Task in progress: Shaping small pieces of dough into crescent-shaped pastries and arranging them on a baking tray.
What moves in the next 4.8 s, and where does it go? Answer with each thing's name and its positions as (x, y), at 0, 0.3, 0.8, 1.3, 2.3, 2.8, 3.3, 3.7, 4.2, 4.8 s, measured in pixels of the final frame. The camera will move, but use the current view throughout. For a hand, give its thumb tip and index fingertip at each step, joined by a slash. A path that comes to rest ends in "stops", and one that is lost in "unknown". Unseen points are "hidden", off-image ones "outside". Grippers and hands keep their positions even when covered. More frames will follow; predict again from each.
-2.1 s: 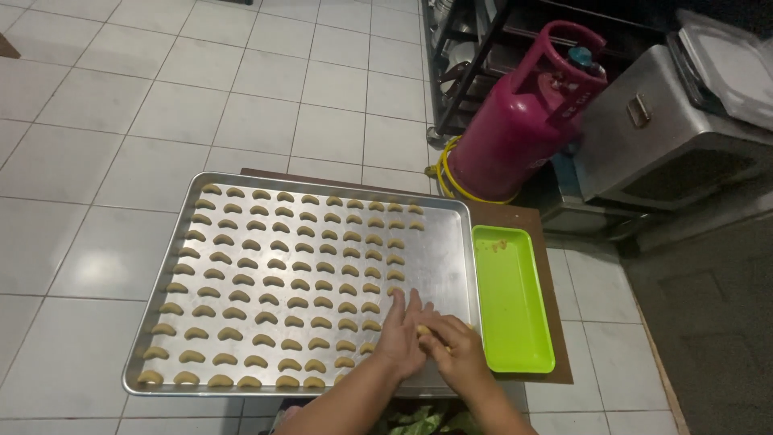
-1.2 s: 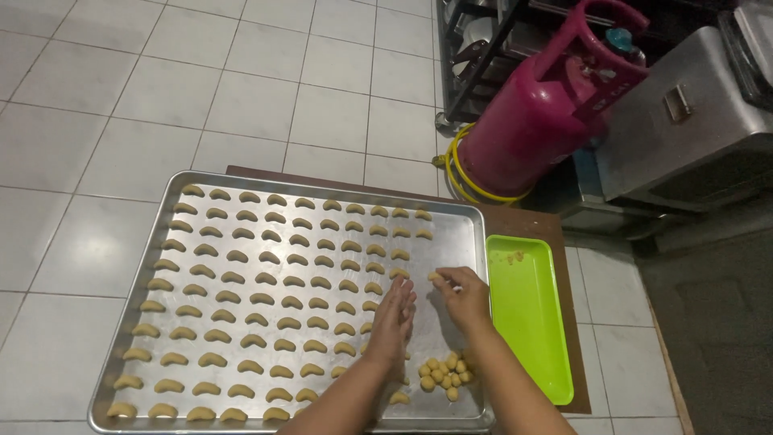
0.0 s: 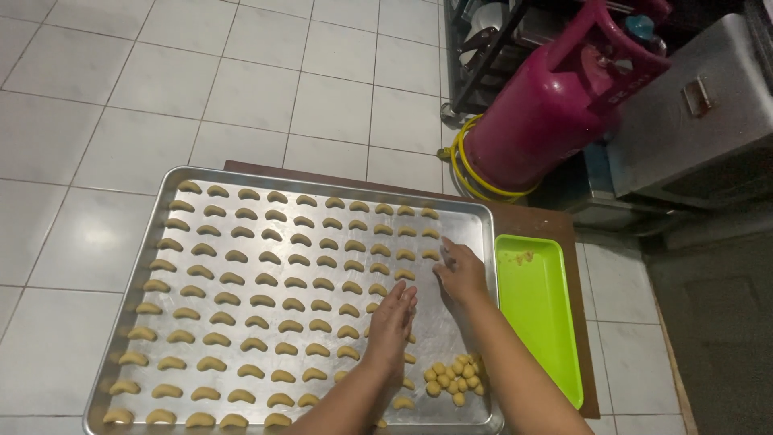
left hand: (407, 294)/(403, 283) (420, 300)/(411, 287) (412, 316)/(412, 304) (415, 327)/(479, 343) (419, 413)/(487, 370) (406, 363)/(480, 345) (410, 370)/(490, 362) (415, 368)/(487, 362) (403, 370)/(472, 350) (420, 376)/(472, 343)
right hand: (436, 266)/(442, 243) (433, 367)/(435, 345) (441, 345)/(451, 345) (464, 365)/(448, 323) outside/(485, 341) outside/(464, 374) (445, 430)/(479, 349) outside/(489, 362) outside/(474, 373) outside/(478, 369)

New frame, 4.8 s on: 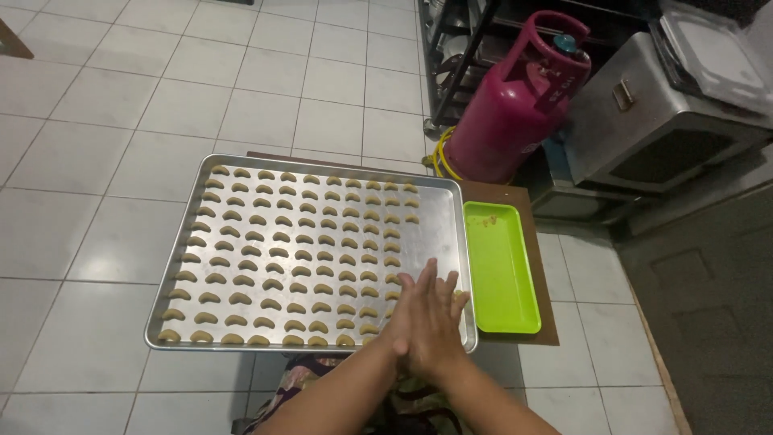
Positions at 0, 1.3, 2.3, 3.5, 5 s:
left hand: (399, 272)/(439, 258) (377, 271)/(442, 272) (384, 273)/(439, 271) (391, 279)/(443, 279) (381, 266)/(433, 274)
right hand: (412, 333)/(441, 268) (408, 304)/(440, 256) (411, 329)/(436, 270) (429, 302)/(461, 258) (433, 293)/(449, 250)

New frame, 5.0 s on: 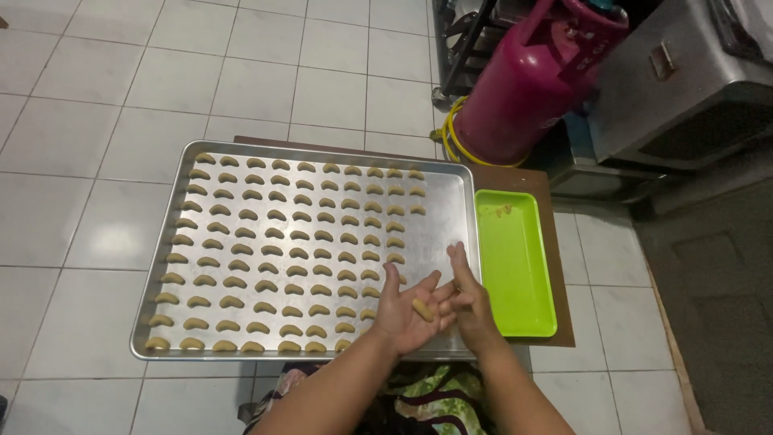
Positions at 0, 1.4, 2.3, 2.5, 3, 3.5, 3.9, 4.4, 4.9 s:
small dough piece: (423, 309) (435, 177) stops
left hand: (383, 267)/(441, 274) (411, 228)/(414, 230) (409, 247)/(410, 249) (413, 257)/(414, 257) (411, 267)/(422, 273) (373, 280)/(431, 278) (369, 291)/(432, 275) (373, 349)/(409, 288) (377, 291)/(440, 290)
right hand: (439, 304)/(458, 249) (438, 184)/(440, 178) (444, 290)/(444, 287) (439, 314)/(440, 307) (422, 305)/(423, 297) (403, 326)/(427, 272) (400, 343)/(427, 273) (378, 354)/(423, 282) (412, 344)/(448, 275)

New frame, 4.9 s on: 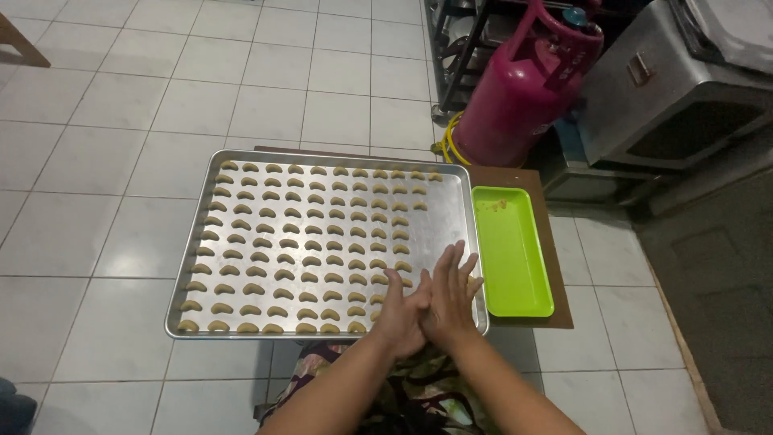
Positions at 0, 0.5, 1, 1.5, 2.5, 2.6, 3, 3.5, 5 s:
left hand: (383, 267)/(440, 269) (382, 262)/(438, 263) (379, 263)/(441, 259) (394, 288)/(447, 275) (393, 265)/(457, 265) (394, 265)/(450, 269) (396, 263)/(440, 254) (391, 266)/(452, 265) (392, 253)/(450, 259)
right hand: (415, 307)/(446, 250) (378, 338)/(416, 258) (401, 314)/(439, 257) (411, 305)/(450, 250) (422, 297)/(453, 247) (406, 323)/(436, 257) (406, 318)/(443, 260) (421, 309)/(448, 259) (427, 274)/(446, 231)

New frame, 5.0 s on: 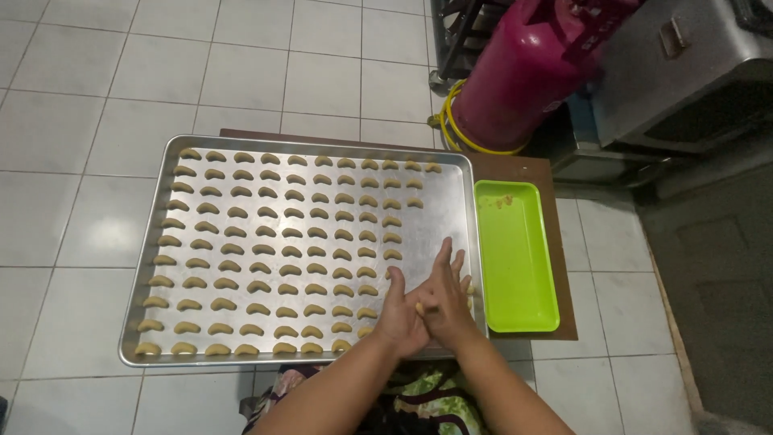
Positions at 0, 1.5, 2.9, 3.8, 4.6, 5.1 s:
small dough piece: (420, 308) (430, 181) (438, 193) stops
left hand: (384, 267)/(450, 273) (414, 232)/(405, 228) (410, 274)/(410, 272) (410, 330)/(453, 297) (398, 296)/(448, 298) (400, 321)/(460, 302)
right hand: (424, 302)/(446, 243) (435, 193)/(437, 184) (446, 292)/(446, 282) (436, 362)/(458, 272) (401, 377)/(435, 295) (428, 350)/(467, 276)

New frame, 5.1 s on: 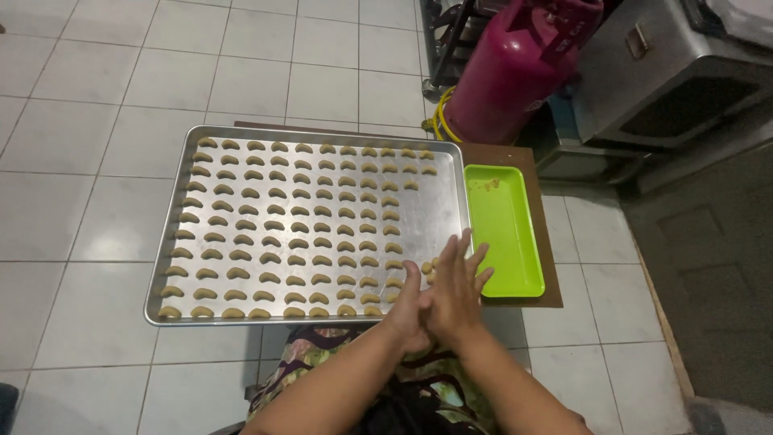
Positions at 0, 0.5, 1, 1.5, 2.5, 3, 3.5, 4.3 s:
left hand: (397, 280)/(451, 263) (395, 306)/(431, 266) (396, 257)/(459, 259) (398, 256)/(466, 268) (385, 243)/(458, 267) (392, 284)/(430, 239) (393, 243)/(461, 246) (392, 239)/(454, 237)
right hand: (423, 301)/(456, 239) (419, 318)/(442, 250) (425, 293)/(454, 239) (405, 320)/(437, 246) (415, 292)/(453, 233) (411, 312)/(443, 239) (428, 296)/(456, 233) (430, 255)/(460, 211)

